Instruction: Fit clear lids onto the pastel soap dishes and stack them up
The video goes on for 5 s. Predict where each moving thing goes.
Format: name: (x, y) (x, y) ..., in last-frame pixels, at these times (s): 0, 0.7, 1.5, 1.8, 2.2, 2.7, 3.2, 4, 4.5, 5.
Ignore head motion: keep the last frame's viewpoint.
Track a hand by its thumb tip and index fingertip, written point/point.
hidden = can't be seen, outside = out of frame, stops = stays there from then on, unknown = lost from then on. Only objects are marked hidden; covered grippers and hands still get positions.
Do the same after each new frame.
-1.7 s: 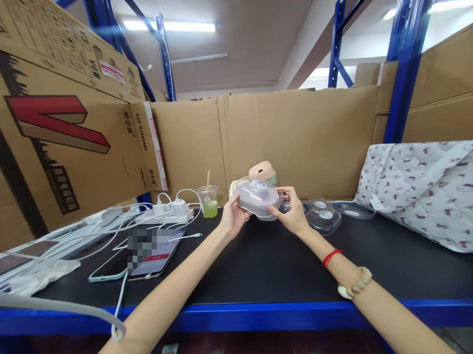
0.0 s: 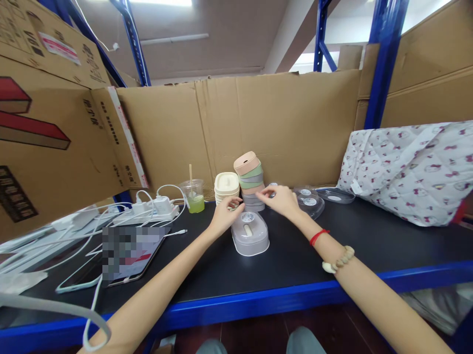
lavender soap dish with clear lid: (251, 233) (251, 233) (251, 233) (251, 233) (251, 233) (251, 233) (251, 233) (251, 233) (267, 233) (271, 232)
clear plastic lid: (336, 196) (327, 193) hidden hidden hidden hidden (306, 192) (310, 192) (312, 191) (276, 187)
clear plastic lid: (310, 205) (310, 205) (310, 205) (302, 193) (294, 181) (280, 191) (280, 191) (280, 191) (280, 191) hidden
left hand: (243, 207)/(243, 205) (249, 210)/(255, 217) (253, 215)/(259, 219) (255, 217)/(260, 220) (255, 217)/(261, 220) (256, 218)/(263, 221) (258, 218)/(263, 221) (260, 220)/(267, 221) (264, 230)/(269, 222) (272, 246)/(274, 219)
right hand: (255, 195)/(259, 198) (327, 197)/(325, 197) (279, 185)/(284, 176) unknown

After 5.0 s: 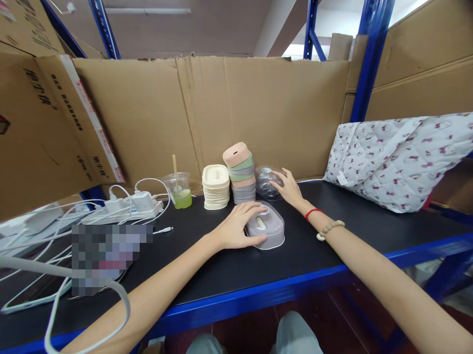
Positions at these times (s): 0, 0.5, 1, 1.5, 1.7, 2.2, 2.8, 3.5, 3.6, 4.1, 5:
lavender soap dish with clear lid: (266, 226) (264, 217) (293, 210) (318, 190) (325, 184) stops
pink soap dish: (236, 153) (236, 153) (236, 153) (236, 153) (236, 153) (236, 153) (235, 150) (214, 174) (210, 179) (225, 187) (235, 203)
cream soap dish tray: (216, 175) (216, 175) (216, 175) (216, 175) (216, 175) (215, 175) (214, 171) (220, 180) (221, 181) (226, 187) (234, 201)
left hand: (265, 239)/(267, 212) (262, 231)/(250, 203) (256, 227)/(253, 213) (256, 227)/(253, 209) (256, 227)/(254, 210) (228, 196)/(230, 184) (210, 188)/(213, 186) (210, 175)/(215, 178) (209, 181)/(214, 181) (217, 184)/(217, 184) (230, 185)/(228, 184)
right hand: (270, 180)/(270, 172) (260, 187)/(259, 188) (291, 220)/(272, 205) unknown

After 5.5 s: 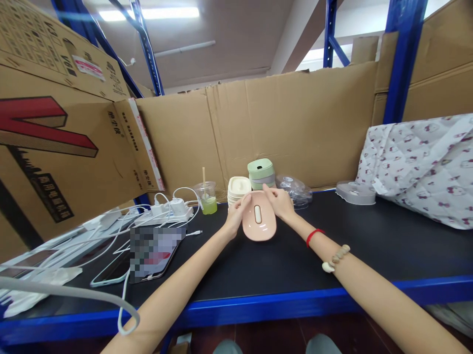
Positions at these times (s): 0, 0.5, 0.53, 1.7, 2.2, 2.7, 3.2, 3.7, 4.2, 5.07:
pink soap dish: (259, 215) (265, 227) (265, 227) (245, 200) (242, 201) (243, 201) (244, 197) (246, 199) (244, 197) (322, 194)
clear plastic lid: (293, 187) (288, 188) (288, 187) (243, 191) (240, 191) (240, 192) (242, 189) (244, 192) (241, 191) (322, 190)
cream soap dish tray: (258, 213) (263, 224) (264, 224) hidden hidden hidden hidden hidden hidden hidden
left hand: (254, 196)/(253, 199) (257, 215)/(258, 213) (257, 216)/(258, 213) (227, 188)/(239, 186) (227, 183)/(239, 184) (226, 187)/(238, 186) (228, 185)/(235, 184) (234, 185)/(243, 187) (223, 186)/(236, 185) (237, 202)/(237, 188)
right hand: (261, 186)/(261, 197) (284, 188)/(294, 180) (284, 188)/(293, 180) (253, 199)/(259, 184) (253, 200)/(257, 184) (252, 202)/(255, 187) (256, 187)/(262, 180) (258, 188)/(262, 181) (251, 213)/(248, 185) (316, 195)/(324, 188)

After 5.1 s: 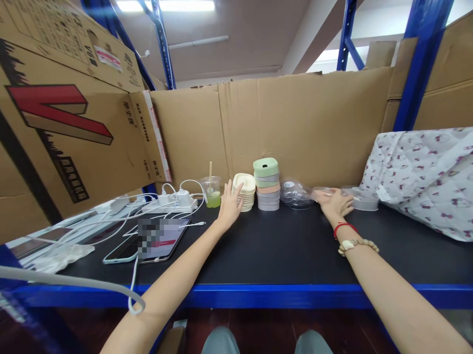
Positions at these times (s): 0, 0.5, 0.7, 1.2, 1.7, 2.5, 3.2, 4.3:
green soap dish: (265, 166) (265, 166) (265, 166) (265, 166) (265, 166) (268, 159) (253, 199) (266, 229)
cream soap dish tray: (245, 183) (244, 185) (244, 187) (245, 190) (246, 191) (244, 190) (253, 198) (266, 226)
left hand: (241, 198)/(242, 184) (235, 197)/(239, 191) (235, 198)/(237, 191) (243, 206)/(243, 191) (245, 200)/(246, 194) (240, 196)/(238, 188) (249, 184)/(248, 188) (263, 207)/(270, 213)

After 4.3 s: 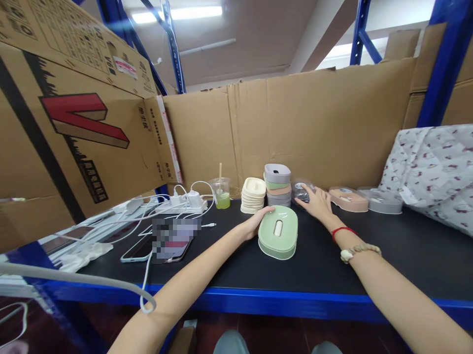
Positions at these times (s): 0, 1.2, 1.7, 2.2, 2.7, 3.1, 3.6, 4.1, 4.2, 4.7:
green soap dish: (278, 232) (257, 193) (257, 195) (255, 189) (269, 192) (327, 167) (388, 191) (379, 187) stops
clear plastic lid: (303, 192) (257, 186) (257, 189) (255, 184) (269, 187) (330, 163) (389, 185) (380, 183) stops
left hand: (275, 209)/(282, 215) (242, 180)/(252, 181) (241, 186)/(252, 185) (236, 180)/(246, 179) (247, 181)/(254, 181) (251, 191)/(259, 192) (259, 197)/(261, 197) (261, 199)/(263, 198) (262, 200)/(263, 198) (247, 194)/(249, 186)
right hand: (294, 198)/(300, 186) (261, 203)/(264, 184) (261, 202)/(263, 186) (266, 192)/(271, 179) (284, 183)/(283, 179) (356, 174)/(349, 167) (384, 187)/(409, 193) (373, 192)/(376, 189) (372, 194)/(373, 191) (301, 185)/(299, 172)

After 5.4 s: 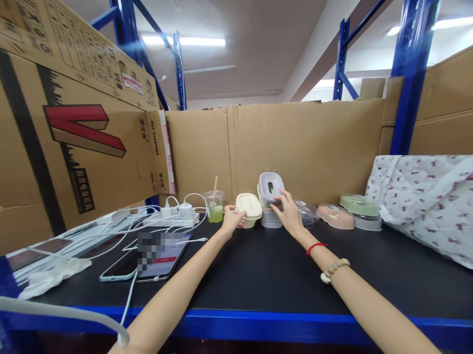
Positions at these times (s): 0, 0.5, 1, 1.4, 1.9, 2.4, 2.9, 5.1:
lavender soap dish: (271, 187) (259, 190) (247, 199) (262, 214) (262, 216) (261, 222) (259, 224) (250, 209)
clear plastic lid: (306, 211) (306, 211) (306, 211) (306, 211) (306, 211) (306, 211) (296, 211) (251, 200)
cream soap dish tray: (249, 206) (244, 205) (247, 217) (262, 212) (263, 214) (262, 220) (259, 222) (247, 209)
left hand: (245, 213)/(238, 208) (241, 213)/(245, 203) (241, 204)/(242, 204) (251, 216)/(251, 214) (261, 209)/(260, 207) (263, 211)/(261, 213) (253, 213)/(254, 214) (236, 193)/(239, 196)
right hand: (272, 204)/(271, 201) (261, 209)/(262, 205) (259, 211)/(259, 203) (269, 201)/(270, 197) (271, 200)/(271, 196) (267, 202)/(266, 199) (294, 206)/(294, 202) (266, 204)/(262, 197)

